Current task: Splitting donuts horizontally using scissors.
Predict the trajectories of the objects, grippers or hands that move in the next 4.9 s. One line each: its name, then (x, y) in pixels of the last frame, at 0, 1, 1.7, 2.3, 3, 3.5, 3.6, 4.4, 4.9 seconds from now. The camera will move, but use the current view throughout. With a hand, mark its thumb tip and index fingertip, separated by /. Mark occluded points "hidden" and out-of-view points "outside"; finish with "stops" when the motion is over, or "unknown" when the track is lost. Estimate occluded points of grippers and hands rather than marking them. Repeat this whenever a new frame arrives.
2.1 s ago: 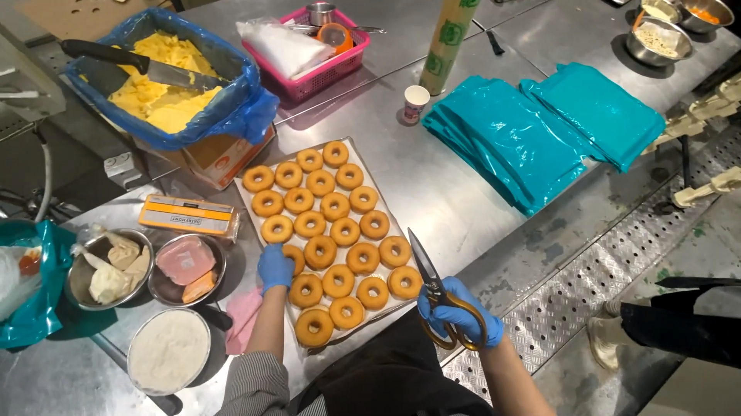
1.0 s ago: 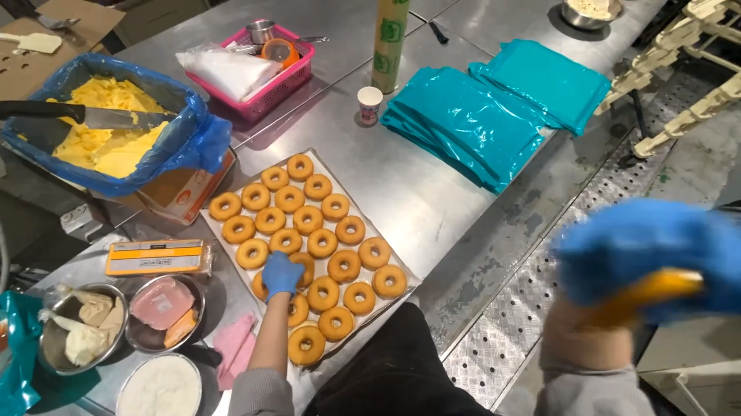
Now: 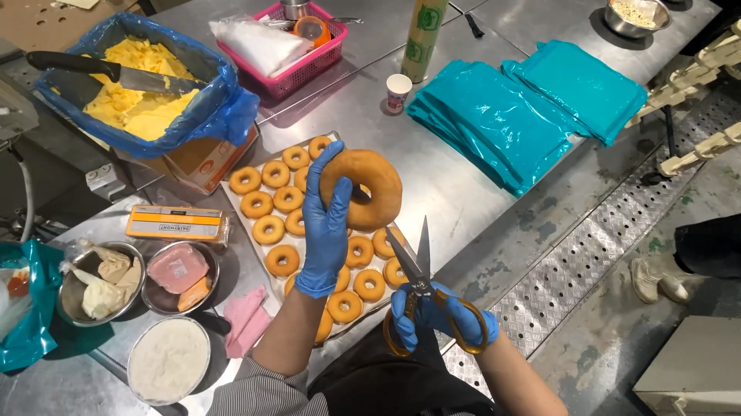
gold-handled scissors: (421, 288) (455, 284) (447, 273) (454, 291) (447, 285) (447, 278) (441, 279) (449, 262) (427, 285)
golden ring donut: (361, 190) (428, 239) (437, 215) (445, 253) (410, 221) (424, 232) (412, 232) (331, 219) (314, 257)
left hand: (348, 182)/(337, 150) (415, 223)/(424, 201) (403, 227)/(385, 185) (416, 242)/(427, 221) (385, 213)/(379, 186) (402, 241)/(392, 194) (398, 243)/(384, 198) (331, 223)/(324, 196) (311, 254)/(307, 252)
right hand: (455, 302)/(398, 312) (506, 296)/(429, 310) (447, 291)/(439, 303) (477, 285)/(425, 299) (497, 306)/(424, 312) (477, 296)/(429, 301) (441, 305)/(434, 308) (439, 282)/(439, 288) (415, 306)/(421, 304)

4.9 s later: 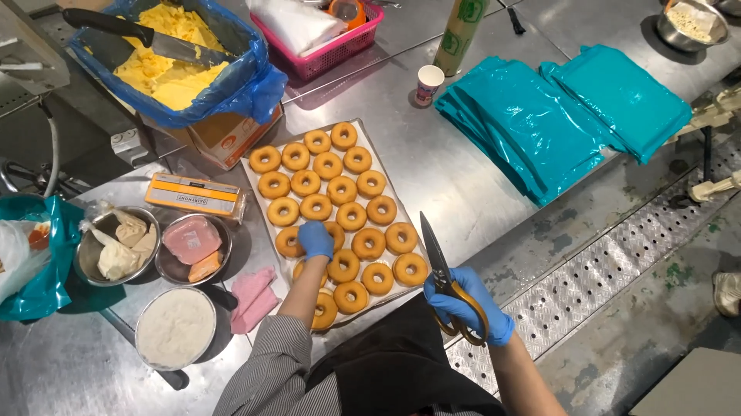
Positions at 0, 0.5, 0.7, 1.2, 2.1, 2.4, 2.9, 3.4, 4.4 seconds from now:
golden ring donut: (351, 216) (353, 213) (355, 211) (394, 174) (428, 211) (423, 218) (424, 223) (414, 205) (411, 212)
left hand: (324, 233)/(319, 230) (354, 208)/(340, 206) (354, 210)/(335, 195) (396, 175)/(375, 146) (415, 206)/(413, 175) (410, 219)/(406, 190) (411, 202)/(416, 176) (400, 203)/(396, 175) (390, 188)/(393, 170)
right hand: (428, 301)/(433, 299) (429, 300)/(429, 293) (428, 299)/(429, 292) (451, 291)/(414, 283) (490, 309)/(415, 309) (465, 294)/(429, 304) (495, 310)/(424, 316) (443, 293)/(430, 297) (471, 302)/(416, 308)

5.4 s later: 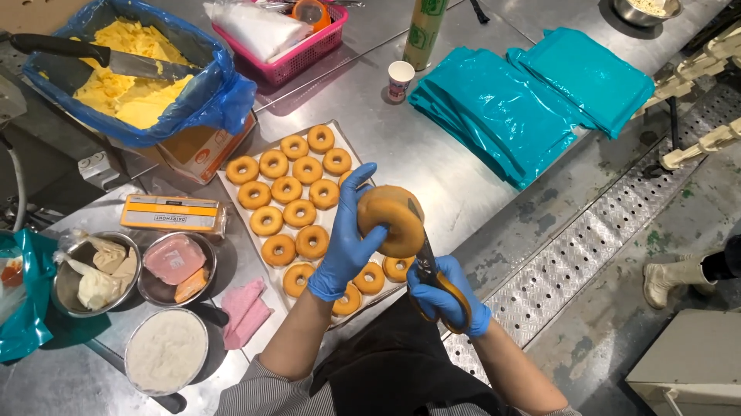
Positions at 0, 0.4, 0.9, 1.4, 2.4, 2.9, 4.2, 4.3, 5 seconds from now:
gold-handled scissors: (426, 268) (433, 264) (438, 271) (453, 275) (426, 273) (418, 276) (443, 279) (443, 277) (431, 289)
golden ring donut: (391, 221) (334, 210) (339, 221) stops
golden ring donut: hidden (369, 210) (369, 210) (369, 210) (354, 187) (364, 179) (419, 239) (420, 241) (425, 247)
left hand: (385, 230)/(369, 171) (337, 203)/(334, 186) (335, 217)/(327, 213) (341, 216)/(331, 212) (341, 187)/(327, 159) (352, 174)/(342, 145) (410, 221)/(417, 197) (411, 224)/(418, 198) (397, 227)/(406, 205)
right hand: (414, 288)/(417, 292) (436, 283)/(414, 284) (440, 288)/(420, 289) (451, 287)/(435, 292) (452, 276)/(398, 274) (452, 293)/(390, 294) (485, 296)/(416, 300) (483, 294)/(415, 292) (460, 298)/(409, 315)

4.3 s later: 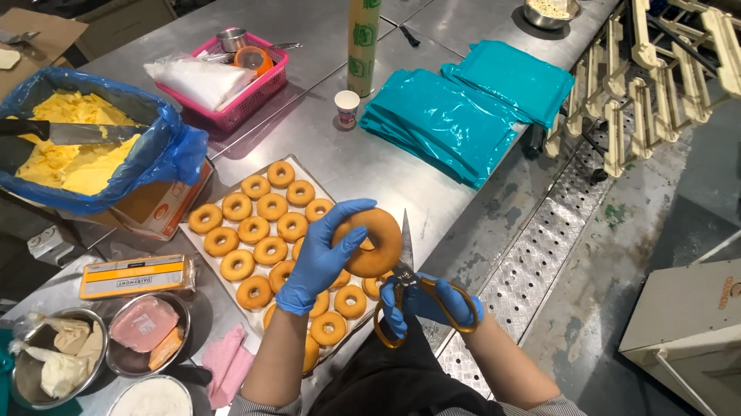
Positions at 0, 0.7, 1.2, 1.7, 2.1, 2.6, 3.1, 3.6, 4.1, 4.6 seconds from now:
gold-handled scissors: (405, 276) (398, 290) (395, 283) (396, 283) (393, 289) (417, 259) (405, 262) (391, 264) (369, 261) (375, 279)
golden ring donut: (368, 243) (369, 244) (345, 219) (348, 255) (315, 232) (322, 214) (329, 227) (322, 224) (322, 224) hidden
pale golden ring donut: (237, 265) (237, 265) (237, 265) (237, 265) (237, 265) (237, 265) (237, 265) (226, 261) (270, 198) (301, 198)
left hand: (367, 233)/(370, 208) (355, 239)/(360, 217) (330, 223)/(318, 196) (358, 239)/(363, 219) (329, 237)/(308, 189) (328, 224)/(319, 192) (329, 228)/(325, 226) (226, 258)/(208, 257) (279, 200)/(252, 184) (305, 199)/(296, 174)
right hand: (442, 283)/(384, 296) (423, 291)/(383, 320) (395, 302)/(388, 307) (438, 286)/(378, 302) (418, 307)/(384, 314) (405, 280)/(408, 284) (393, 283)/(402, 282) (384, 287)/(379, 276) (384, 271)/(349, 280) (402, 283)/(354, 304)

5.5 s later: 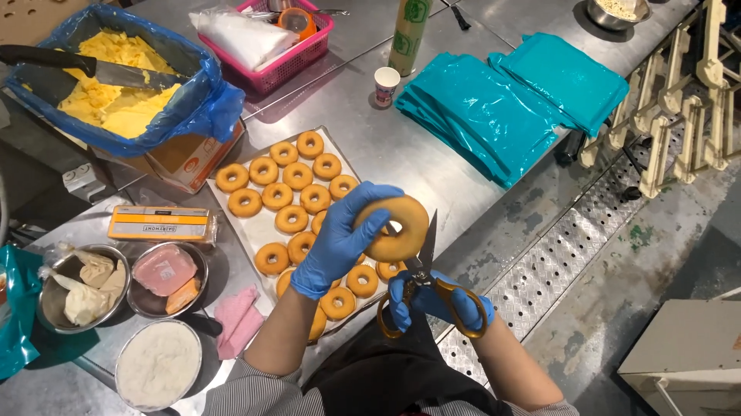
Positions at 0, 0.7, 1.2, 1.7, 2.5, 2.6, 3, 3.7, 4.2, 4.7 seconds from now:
gold-handled scissors: (421, 278) (434, 280) (440, 275) (444, 279) (439, 281) (438, 280) (434, 271) (410, 278) (413, 269) (409, 262)
pale golden ring donut: (391, 229) (467, 200) (556, 189) (459, 206) (430, 213) (428, 223) (366, 224) (243, 235) (241, 241) (241, 241)
golden ring donut: (292, 220) (292, 220) (292, 220) (292, 220) (292, 220) (292, 220) (292, 220) (292, 220) (292, 220) (308, 214)
left hand: (380, 211)/(388, 189) (374, 197)/(379, 175) (395, 219)/(387, 189) (397, 199)/(392, 176) (383, 219)/(371, 169) (383, 228)/(379, 168) (349, 218)/(345, 177) (251, 233)/(242, 231) (264, 225)/(255, 221) (302, 203)/(283, 188)
right hand: (465, 295)/(400, 305) (483, 301)/(413, 308) (435, 292)/(434, 301) (490, 296)/(420, 300) (455, 290)/(422, 306) (452, 294)/(419, 306) (422, 295)/(428, 295) (398, 295)/(401, 293) (399, 283)/(399, 283) (396, 278)/(391, 270)

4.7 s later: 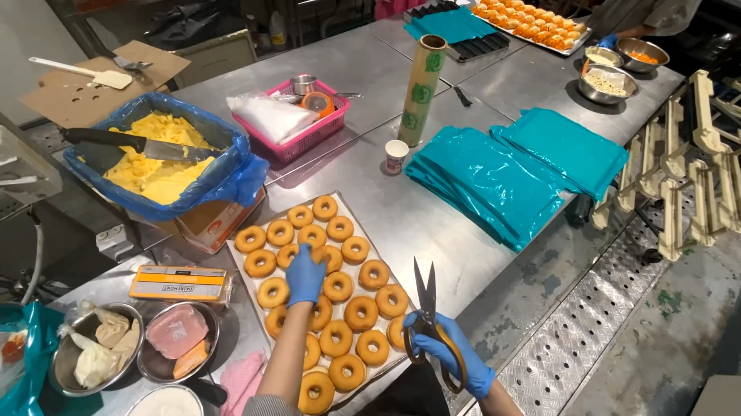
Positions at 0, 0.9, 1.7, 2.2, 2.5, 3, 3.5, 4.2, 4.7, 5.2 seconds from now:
gold-handled scissors: (426, 319) (423, 323) (426, 322) (424, 331) (420, 333) (436, 328) (430, 330) (425, 320) (433, 324) (424, 338)
golden ring donut: (328, 275) (387, 252) (385, 270) (371, 264) (385, 284) (396, 268) (392, 282) (394, 285) (344, 249) (305, 288)
left hand: (323, 263)/(306, 248) (378, 249)/(374, 221) (386, 264)/(389, 237) (365, 251)/(353, 233) (394, 267)/(392, 246) (381, 267)/(374, 247) (390, 269)/(395, 252) (390, 275)/(395, 255) (337, 254)/(326, 218) (303, 282)/(295, 276)
right hand: (414, 336)/(408, 328) (450, 334)/(396, 348) (462, 334)/(412, 355) (435, 354)/(422, 363) (456, 358)/(401, 362) (426, 350)/(426, 353) (468, 347)/(403, 342) (454, 337)/(398, 334) (442, 348)/(415, 333) (424, 352)/(412, 353)

